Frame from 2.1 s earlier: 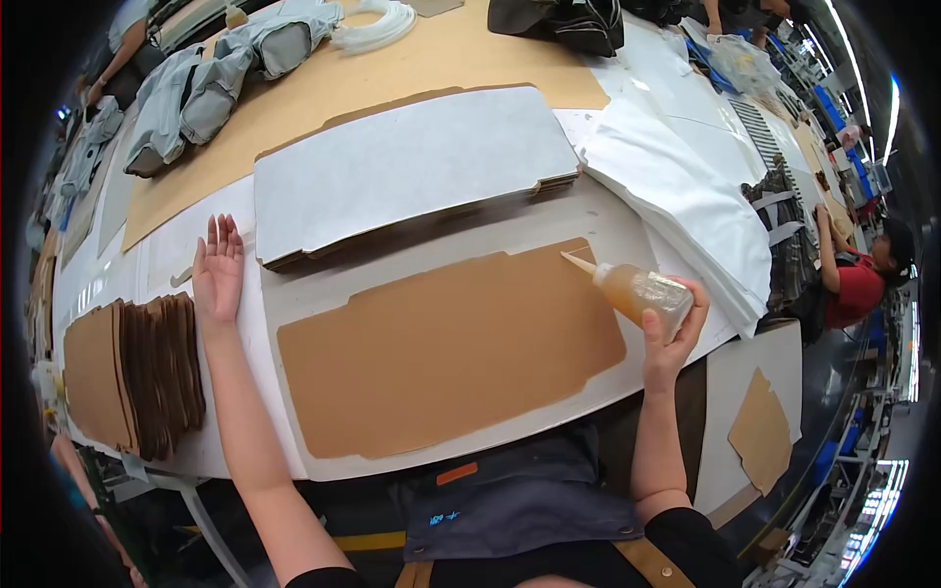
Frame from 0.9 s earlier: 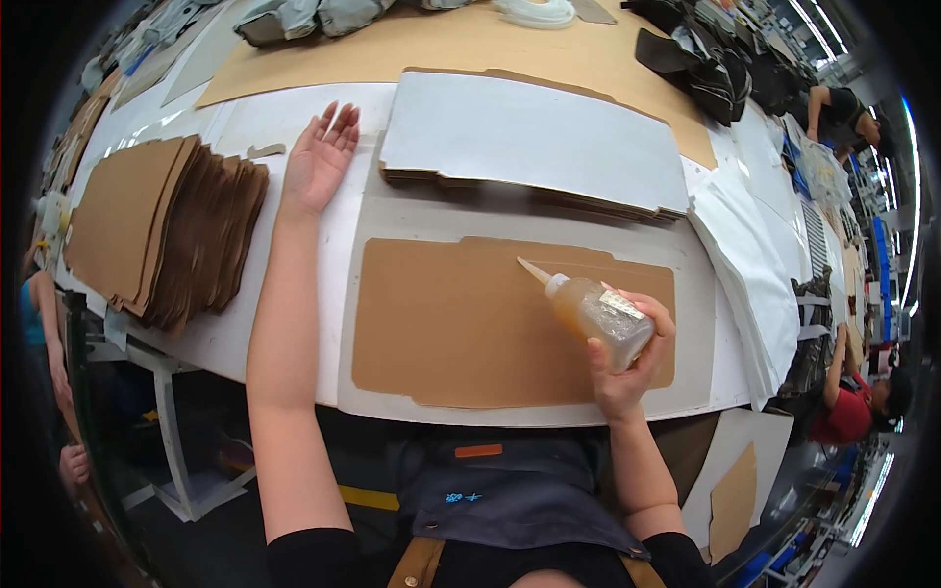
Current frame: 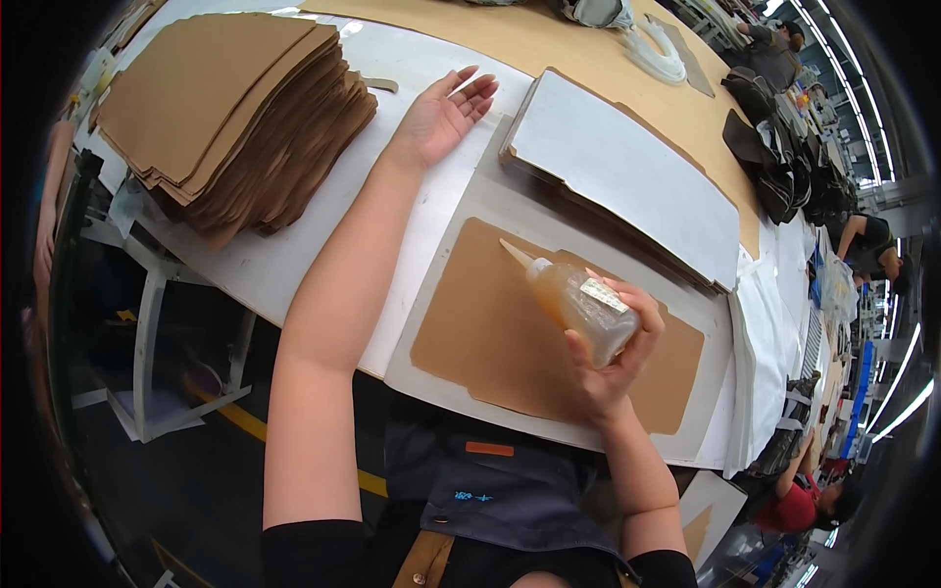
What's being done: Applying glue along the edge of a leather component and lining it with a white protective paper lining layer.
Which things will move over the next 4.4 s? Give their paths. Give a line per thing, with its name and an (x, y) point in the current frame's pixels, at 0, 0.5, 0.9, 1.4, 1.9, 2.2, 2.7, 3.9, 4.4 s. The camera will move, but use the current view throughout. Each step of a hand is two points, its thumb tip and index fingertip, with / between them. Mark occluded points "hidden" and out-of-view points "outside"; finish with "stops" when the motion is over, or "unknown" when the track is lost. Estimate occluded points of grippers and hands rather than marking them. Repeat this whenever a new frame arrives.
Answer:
squeeze bottle of amber glue: (582, 304) (562, 270) (550, 296) (527, 372) (751, 350) (756, 369) (753, 360) (732, 426) (702, 479)
left hand: (458, 71)/(476, 71) (458, 71)/(478, 71) (461, 72)/(480, 72) (459, 69)/(481, 70) (440, 71)/(464, 68) (432, 70)/(454, 66) (423, 67)/(446, 62) (415, 62)/(437, 57) (415, 61)/(436, 55)
right hand: (562, 330)/(625, 293) (557, 295)/(604, 239) (558, 326)/(593, 260) (540, 409)/(566, 323) (777, 370)/(760, 334) (776, 379)/(782, 359) (767, 369)/(781, 348) (746, 435)/(756, 405) (714, 495)/(728, 484)

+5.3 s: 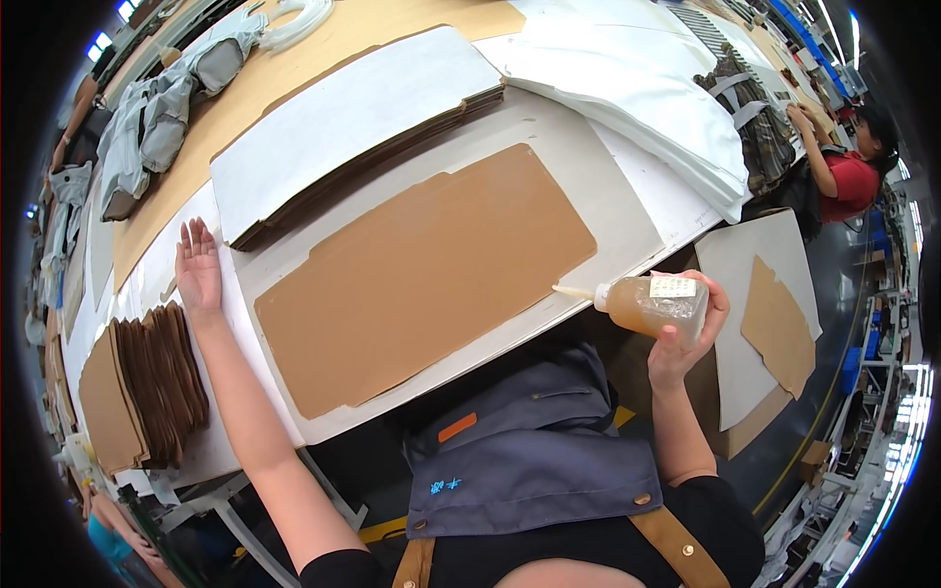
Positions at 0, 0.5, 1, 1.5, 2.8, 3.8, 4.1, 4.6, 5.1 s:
squeeze bottle of amber glue: (651, 304) (599, 344) (522, 380) (451, 408) (430, 244) (642, 175) stops
white lining sheet: (641, 88) (641, 88) (641, 88) (641, 88) (641, 88) (641, 88) (641, 88) (625, 99) (642, 98)
left hand: (179, 242)/(187, 223) (181, 240)/(188, 221) (185, 233)/(192, 216) (186, 230)/(194, 213) (192, 222)/(199, 207) (187, 247)/(192, 227) (181, 247)/(187, 228) (199, 175)/(207, 156) (568, 71)/(575, 49)
right hand: (667, 329)/(706, 274) (611, 383)/(668, 305) (534, 428)/(591, 337) (473, 457)/(494, 369) (504, 222)/(477, 179) (675, 175)/(678, 178) (684, 127)/(692, 116) (634, 72)/(635, 72) (650, 71)/(658, 67)

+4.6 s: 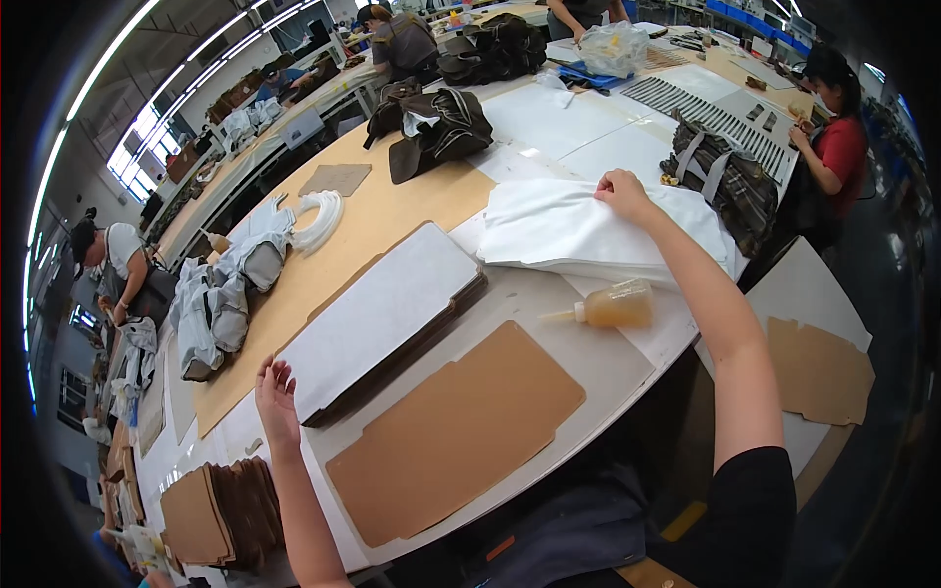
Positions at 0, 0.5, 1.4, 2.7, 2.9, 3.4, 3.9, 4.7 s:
white lining sheet: (600, 223) (603, 227) (598, 226) (599, 225) (600, 224) (599, 226) (601, 243) (602, 244)
left hand: (265, 371)/(269, 355) (519, 245)/(520, 220) (535, 189)/(523, 184) (520, 209)/(520, 203) (501, 211)/(497, 206) (475, 209)/(476, 213) (472, 235)/(479, 230) (467, 246)/(479, 237)
right hand: (597, 195)/(598, 193) (600, 198)/(603, 191) (606, 183)/(616, 183) (635, 204)/(644, 191) (686, 203)/(693, 192) (709, 203)/(716, 202) (718, 239)/(718, 234) (732, 242)/(722, 236)

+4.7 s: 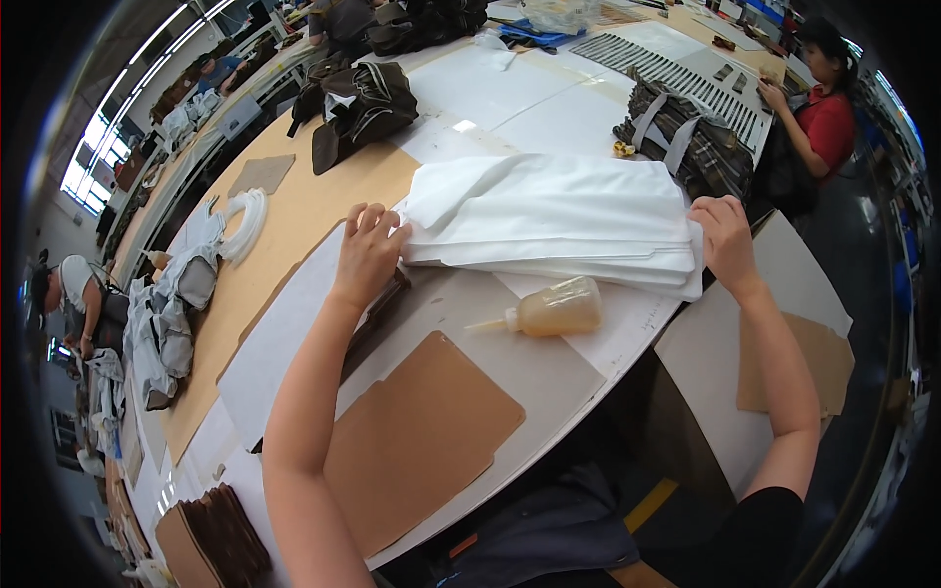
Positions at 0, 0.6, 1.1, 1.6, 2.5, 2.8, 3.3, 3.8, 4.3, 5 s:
white lining sheet: (548, 231) (537, 224) (529, 219) (563, 225) (553, 255) (525, 305) (416, 433) (386, 445) (386, 473) (402, 488)
left hand: (393, 242)/(405, 230) (409, 234)/(405, 227) (385, 220)/(396, 212) (457, 200)/(467, 186) (415, 228)/(415, 213) (395, 232)/(402, 224) (297, 353)/(295, 342) (277, 489)/(279, 484) (291, 524)/(292, 518) (321, 540)/(321, 540)
right hand: (706, 226)/(694, 218) (450, 170)/(454, 168) (511, 192)/(514, 184) (669, 217)/(675, 198) (684, 312)/(689, 306) (649, 417)/(656, 415) (621, 507)/(607, 512) (546, 349)/(540, 337) (512, 373)/(506, 360) (507, 389)/(509, 382)

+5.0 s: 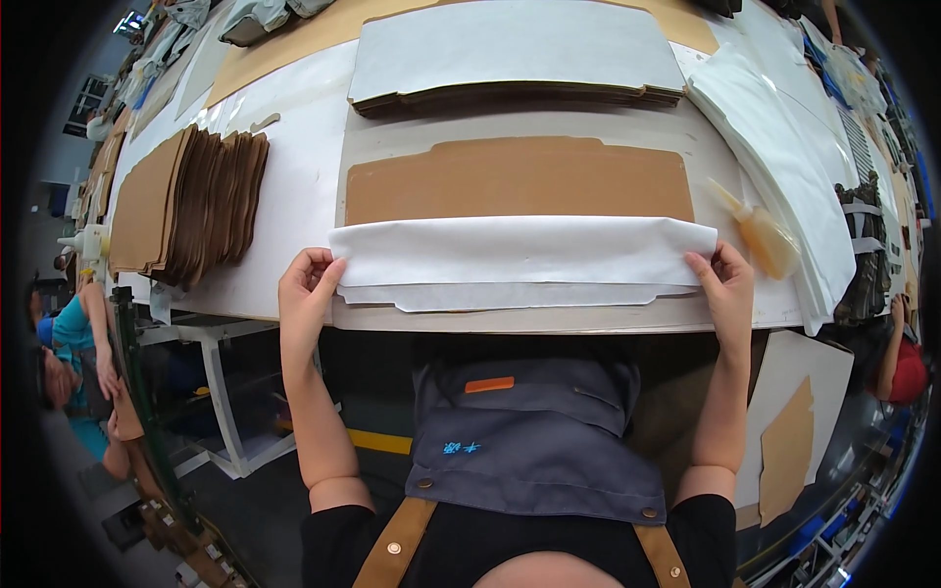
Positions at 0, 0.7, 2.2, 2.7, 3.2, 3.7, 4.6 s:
white lining sheet: (519, 259) (518, 258) (533, 256) (520, 260) (524, 258) (525, 258) (543, 254)
left hand: (341, 259)/(338, 260) (348, 259)/(343, 260) (340, 262)/(333, 265) (321, 263)/(317, 233) (431, 345)/(395, 272) (567, 344)/(548, 253) (668, 352)/(684, 278)

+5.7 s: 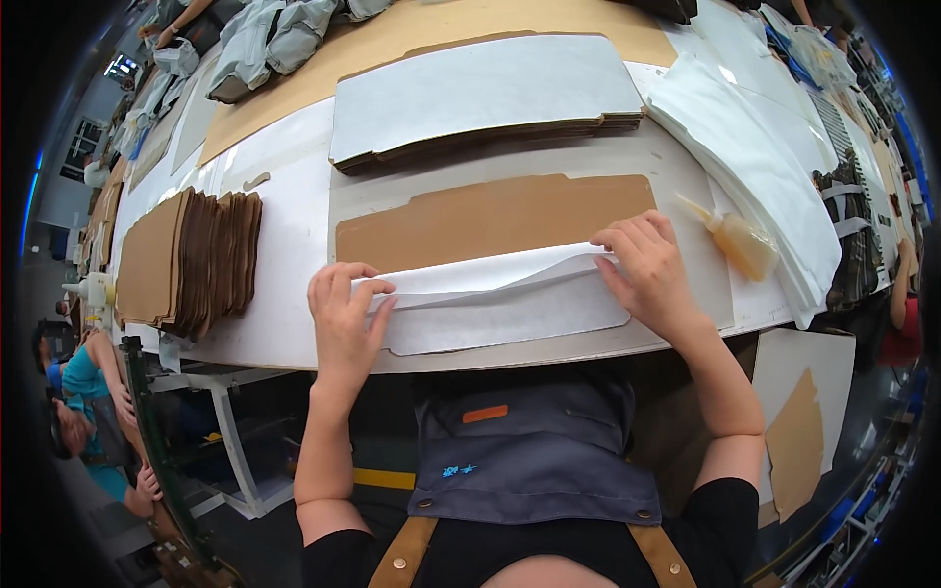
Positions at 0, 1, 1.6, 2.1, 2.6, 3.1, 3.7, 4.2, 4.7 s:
white lining sheet: (496, 298) (497, 293) (494, 272) (494, 273) (494, 272) (497, 274) (496, 270) (513, 257) (512, 256)
left hand: (392, 302)/(387, 288) (408, 303)/(405, 290) (396, 223)/(388, 221) (401, 225)/(392, 224) (401, 225)/(394, 219) (394, 219)/(399, 207) (506, 300)/(511, 226) (499, 299)/(504, 227) (498, 294)/(504, 225)
right hand: (606, 258)/(606, 247) (583, 263)/(583, 249) (569, 201)/(581, 199) stops

